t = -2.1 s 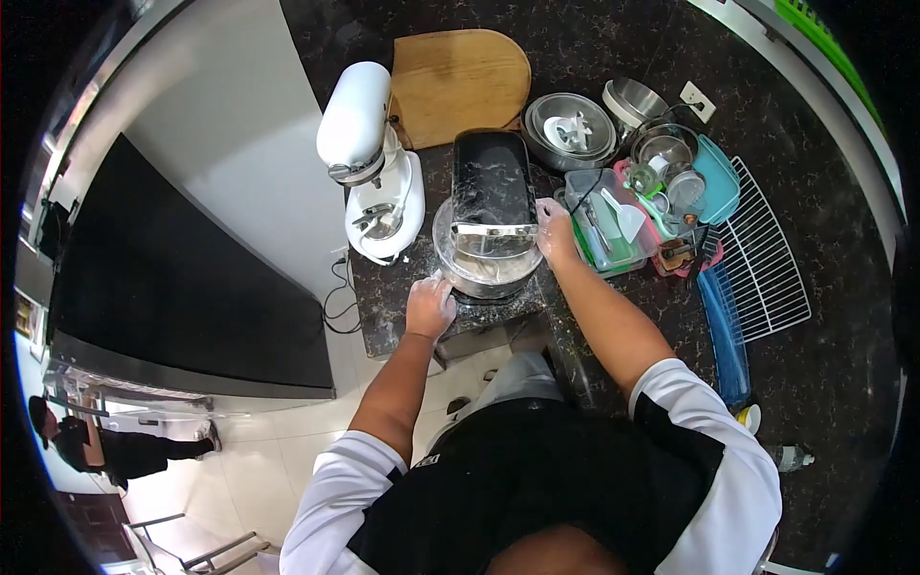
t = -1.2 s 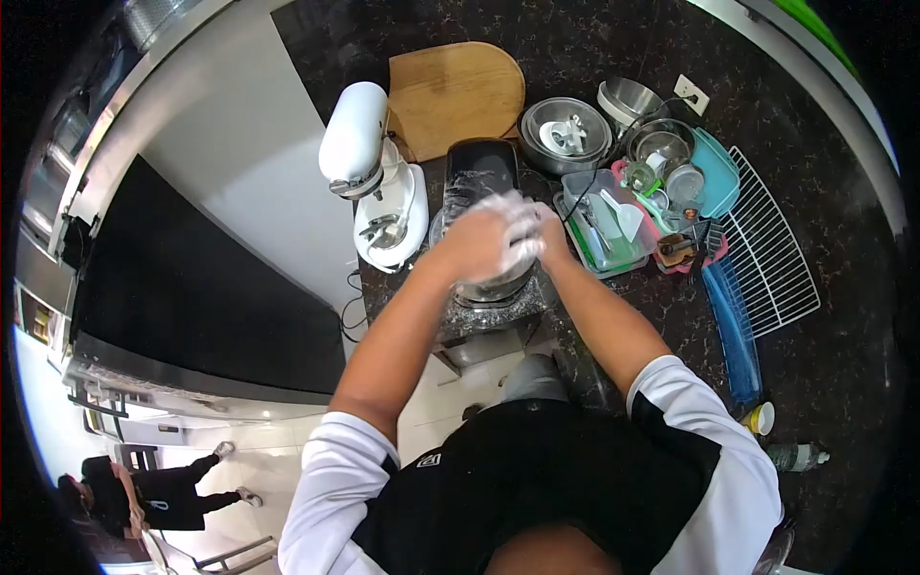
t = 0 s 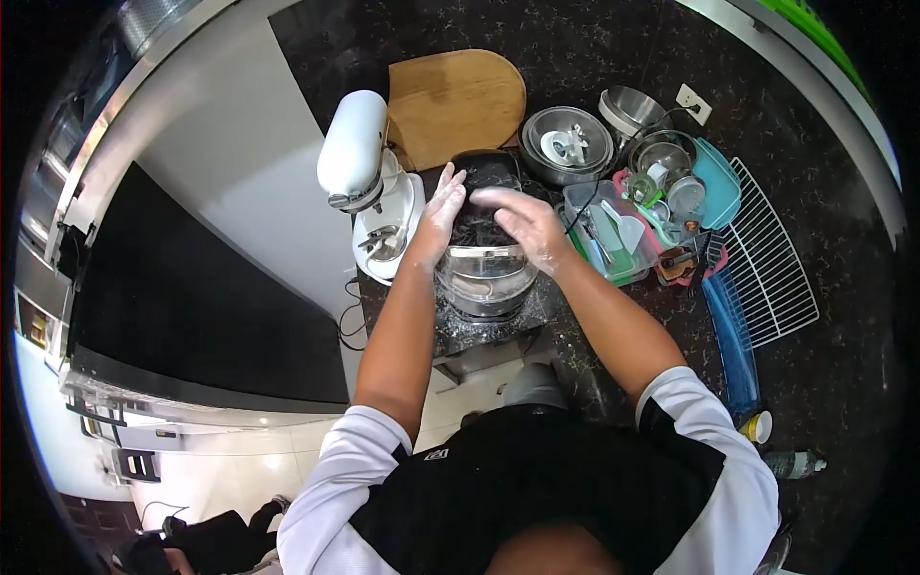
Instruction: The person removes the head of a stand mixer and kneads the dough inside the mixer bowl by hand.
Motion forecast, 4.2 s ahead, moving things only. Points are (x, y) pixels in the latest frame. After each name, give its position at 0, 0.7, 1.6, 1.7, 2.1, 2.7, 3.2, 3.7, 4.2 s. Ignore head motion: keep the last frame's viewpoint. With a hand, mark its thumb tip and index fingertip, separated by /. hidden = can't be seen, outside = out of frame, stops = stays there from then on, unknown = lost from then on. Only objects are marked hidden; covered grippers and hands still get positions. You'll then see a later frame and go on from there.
left hand: (455, 193)/(462, 176) (429, 232)/(463, 202) (368, 205)/(414, 194) (362, 207)/(409, 196) (359, 214)/(404, 202) (465, 213)/(480, 205) (508, 187)/(502, 171) (520, 190)/(509, 171) (518, 187)/(511, 173)
right hand: (497, 219)/(481, 205) (506, 261)/(482, 239) (466, 108)/(449, 137) (447, 114)/(438, 146) (430, 188)/(432, 213) (547, 202)/(538, 199) (518, 213)/(514, 209) (517, 207)/(513, 220) (516, 212)/(510, 211)

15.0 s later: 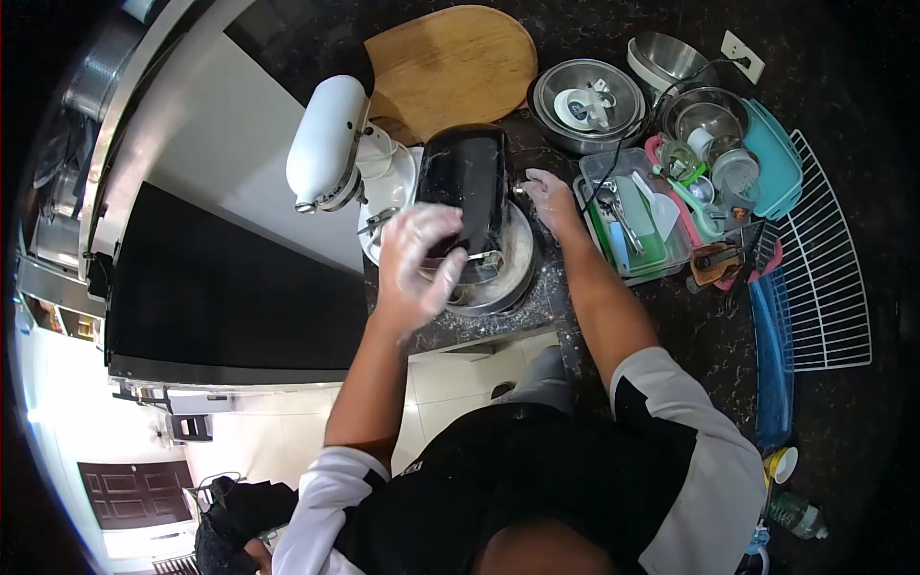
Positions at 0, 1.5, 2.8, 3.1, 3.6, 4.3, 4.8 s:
black stand mixer head: (464, 188) (459, 198) (464, 154) (443, 159) stops
lump of pale dough: hidden hidden (479, 257) (479, 257) (493, 258) (500, 256) (500, 254)
left hand: (458, 256)/(455, 221) (474, 275)/(473, 237) (462, 199)/(451, 143) (377, 241)/(359, 216) (462, 247)/(459, 221) (464, 236)/(473, 226) (457, 227)/(467, 220)
right hand: (524, 194)/(522, 179) (527, 193)/(516, 188) (511, 259)/(520, 210) (479, 246)/(488, 215) (484, 253)/(489, 223) (464, 254)/(470, 219) (465, 259)/(465, 223)

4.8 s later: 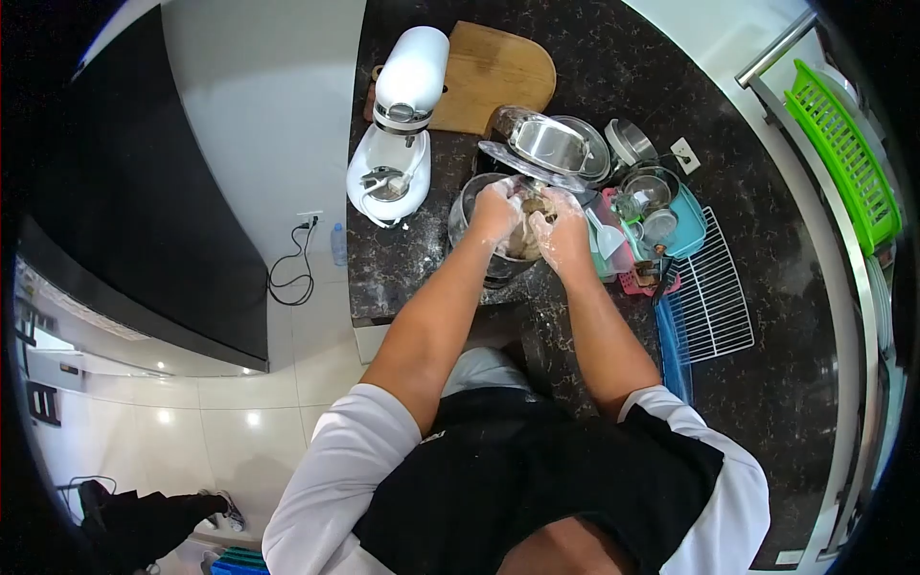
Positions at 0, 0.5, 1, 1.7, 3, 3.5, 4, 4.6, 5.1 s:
left hand: (519, 193)/(519, 193) (534, 202)/(528, 202) (529, 203)/(523, 200) (531, 208)/(526, 202) (525, 205)/(522, 201) (523, 205)/(523, 196) (519, 206)/(512, 195) (520, 213)/(509, 205) (525, 217)/(509, 208)
right hand: (536, 216)/(542, 190) (562, 229)/(560, 204) (555, 220)/(542, 186) (563, 223)/(552, 194) (549, 221)/(548, 199) (546, 227)/(548, 200) (523, 267)/(528, 230) (549, 210)/(554, 196) (541, 199)/(551, 184)

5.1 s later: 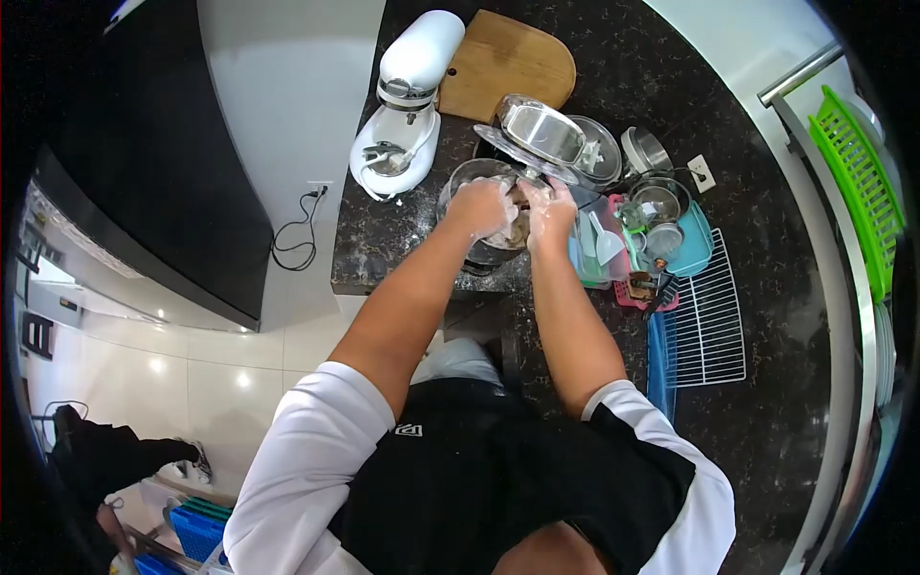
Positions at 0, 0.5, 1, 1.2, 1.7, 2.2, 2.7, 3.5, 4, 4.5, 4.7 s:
left hand: (514, 205)/(500, 195) (511, 203)/(498, 194) (508, 208)/(500, 195) (506, 209)/(496, 198) (506, 208)/(498, 199) (505, 208)/(497, 200) (506, 192)/(504, 177) (504, 198)/(495, 196) (503, 199)/(495, 196) (506, 195)/(495, 194) (509, 183)/(498, 177)
right hand: (531, 189)/(545, 175) (549, 188)/(559, 180) (546, 206)/(557, 200) (540, 210)/(549, 205) (532, 233)/(542, 218) (506, 223)/(535, 195) (516, 232)/(528, 207) (541, 210)/(545, 190) (545, 211)/(549, 202) (506, 238)/(514, 223) (505, 254)/(514, 227)

